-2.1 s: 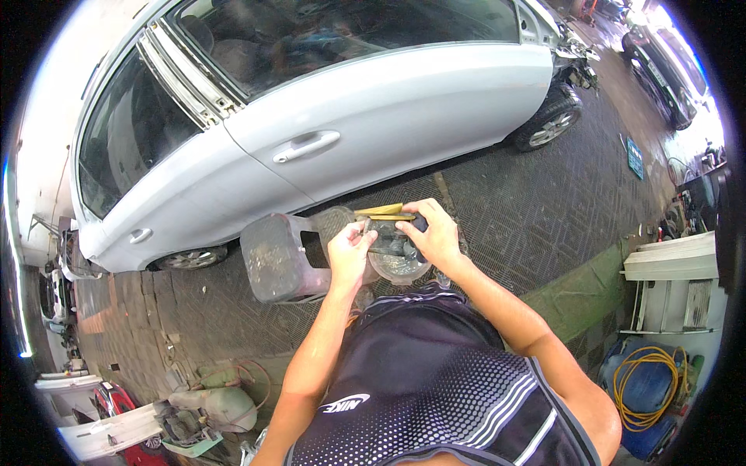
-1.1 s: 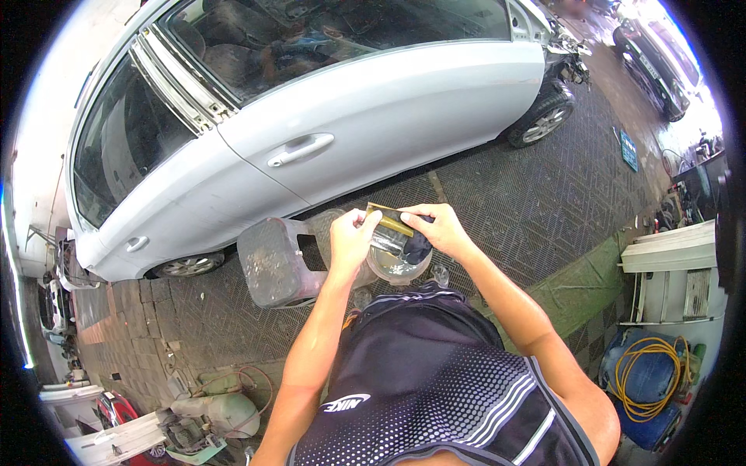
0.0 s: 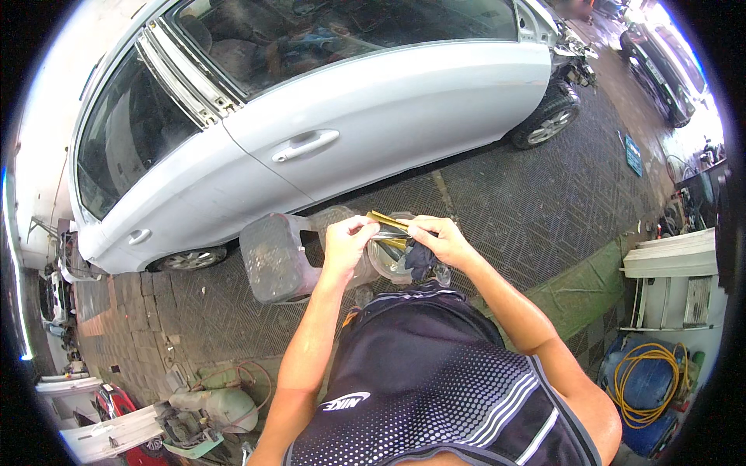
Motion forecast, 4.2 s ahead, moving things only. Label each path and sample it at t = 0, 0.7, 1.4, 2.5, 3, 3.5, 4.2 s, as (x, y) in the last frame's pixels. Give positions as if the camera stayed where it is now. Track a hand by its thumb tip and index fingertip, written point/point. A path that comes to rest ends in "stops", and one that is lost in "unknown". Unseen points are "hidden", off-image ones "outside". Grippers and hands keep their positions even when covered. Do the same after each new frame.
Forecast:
folded yellow and black sandpaper bundle: (390, 230) (392, 232) (393, 233) (401, 225) (398, 205) (390, 204) (386, 208)
dark blue rag: (420, 257) (422, 261) (421, 264) (429, 267) (417, 253) (416, 249) (418, 227)
right hand: (409, 232)/(398, 224) (408, 248)/(399, 228) (410, 246)/(402, 234) (409, 241)/(414, 247) (410, 205)/(402, 216) (401, 201)/(393, 212) (397, 208)/(399, 202)

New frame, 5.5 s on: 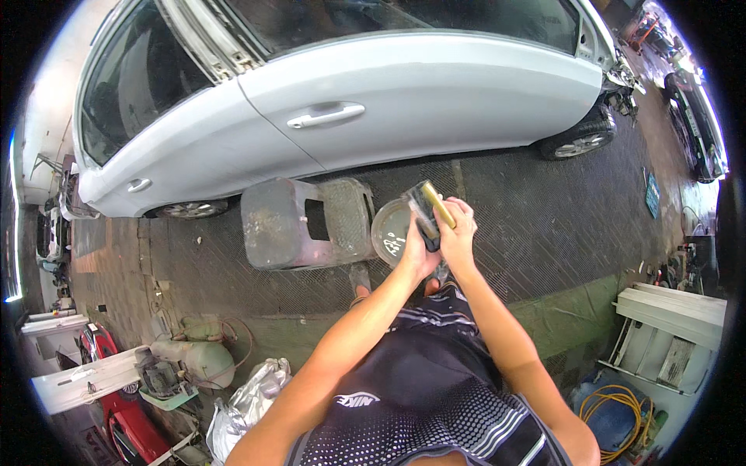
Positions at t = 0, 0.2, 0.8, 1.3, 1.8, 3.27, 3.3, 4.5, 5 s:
folded yellow and black sandpaper bundle: (431, 206) (463, 216) (417, 273) (437, 244) (452, 164) outside outside outside outside
dark blue rag: (430, 238) (444, 257) (398, 239) (416, 251) (413, 201) hidden outside outside outside
left hand: (416, 207)/(440, 205) (449, 248)/(449, 242) (396, 237)/(391, 225) (412, 238)/(412, 239) (406, 186)/(409, 188) outside outside outside outside
right hand: (437, 210)/(440, 205) (468, 221)/(463, 220) (423, 269)/(422, 272) (443, 242)/(433, 240) (452, 167)/(455, 174) outside outside outside outside

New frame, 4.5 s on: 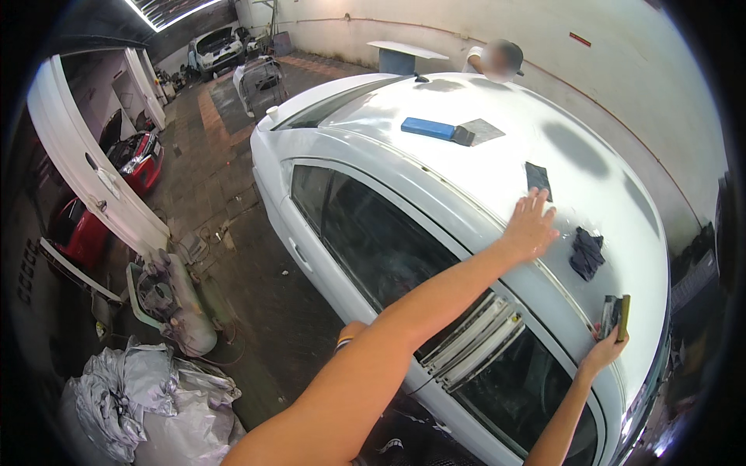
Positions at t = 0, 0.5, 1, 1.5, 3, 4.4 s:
folded yellow and black sandpaper bundle: (615, 317) (612, 349) (600, 357) (586, 354) (587, 331) (592, 308)
blue sanding block: (428, 128) (428, 128) (428, 128) (428, 128) (404, 142) (441, 149)
black sandpaper sheet with olive-yellow back: (539, 182) (539, 182) (539, 182) (539, 182) (539, 182) (482, 169)
left hand: (554, 233)/(551, 206) (538, 224)/(527, 199) (529, 227)/(519, 203) (521, 232)/(514, 203) (413, 139)/(390, 117) (460, 168)/(454, 169)
right hand: (619, 326)/(619, 323) (616, 348)/(619, 351) (606, 350)/(607, 358) (591, 356)/(598, 358) (593, 338)/(599, 341) (595, 319)/(609, 326)

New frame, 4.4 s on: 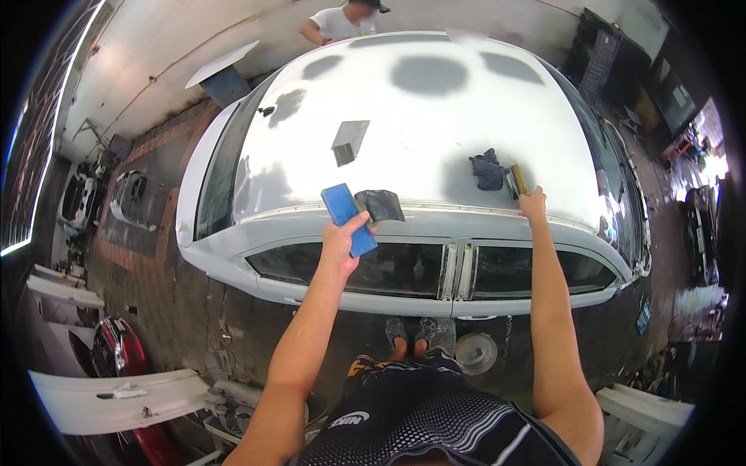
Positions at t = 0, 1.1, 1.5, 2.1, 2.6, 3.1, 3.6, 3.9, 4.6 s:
blue sanding block: (349, 219) (367, 260) (357, 262) (336, 286) (311, 356) (313, 435) (306, 408) (316, 392) (310, 395)
black sandpaper sheet with olive-yellow back: (380, 206) (399, 288) (400, 288) (411, 276) (411, 226) (409, 158) stops
left hand: (365, 213)/(360, 211) (383, 279)/(378, 257) (371, 268)/(352, 239) (343, 286)/(335, 269) (316, 362)/(303, 351) (316, 428)/(301, 425) (308, 407)/(294, 400) (317, 393)/(303, 383) (322, 398)/(301, 395)
right hand: (522, 192)/(537, 186) (405, 274)/(404, 266) (416, 266)/(408, 263) (435, 262)/(426, 257) (432, 210)/(428, 206) (423, 151)/(431, 151) (466, 242)/(468, 236) (480, 339)/(484, 337) (464, 300)/(465, 299)

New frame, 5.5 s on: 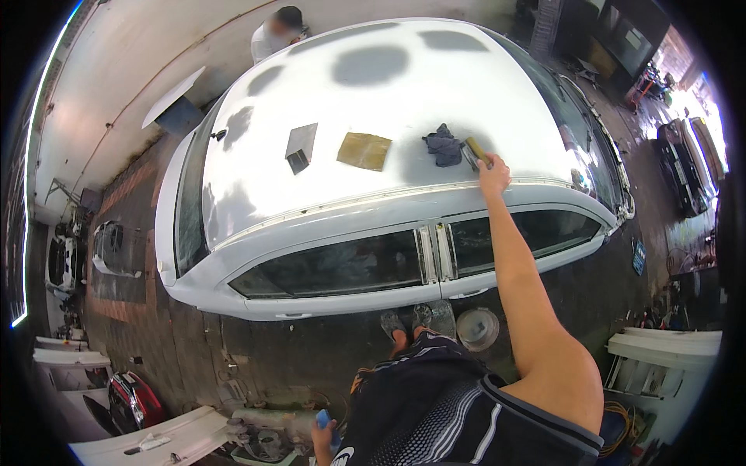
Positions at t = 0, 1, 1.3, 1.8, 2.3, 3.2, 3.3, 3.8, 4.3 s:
blue sanding block: (326, 425) (339, 397) (340, 387) (327, 370) (306, 359) (329, 377) (332, 373) (421, 329) (418, 390)
left hand: (335, 422)/(320, 420) (348, 397)/(329, 392) (349, 388)/(329, 380) (337, 371)/(319, 360) (315, 358)/(304, 346) (336, 372)/(322, 365) (338, 368)/(325, 361) (423, 324)/(424, 320) (420, 381)/(416, 379)
right hand: (479, 159)/(490, 155) (481, 277)/(484, 268) (492, 336)/(494, 336) (493, 325)/(494, 324) (479, 386)/(482, 386) (499, 347)/(500, 347) (500, 357)/(500, 357) (508, 346)/(509, 344) (495, 355)/(497, 352)

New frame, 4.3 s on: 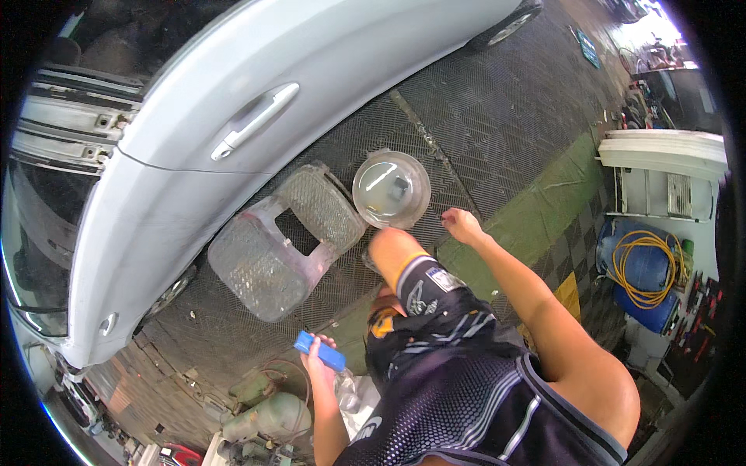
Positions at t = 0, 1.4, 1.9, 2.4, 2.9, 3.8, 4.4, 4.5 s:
blue sanding block: (321, 351) (372, 235) (371, 234) (383, 242) (374, 231) (401, 237) (397, 249) (389, 251)
glossy bright yellow sandpaper sheet: hidden (376, 206) (379, 201) (388, 202) (389, 198) (417, 213) (403, 220) (402, 213)
small dark grey sandpaper piece: hidden (414, 201) (416, 193) (411, 200) (418, 203) (413, 195) (435, 203) (437, 201)
left hand: (314, 334)/(310, 329) (376, 226)/(363, 219) (374, 222)/(358, 217) (380, 228)/(382, 226) (378, 216)/(367, 213) (413, 234)/(409, 229) (407, 247)/(407, 242) (393, 245)/(393, 240)
right hand: (443, 223)/(445, 216) (419, 199)/(412, 188) (420, 190)/(412, 181) (400, 198)/(388, 177) (401, 197)/(406, 197) (406, 191)/(403, 189) (408, 202)/(410, 213) (411, 199)/(407, 204)

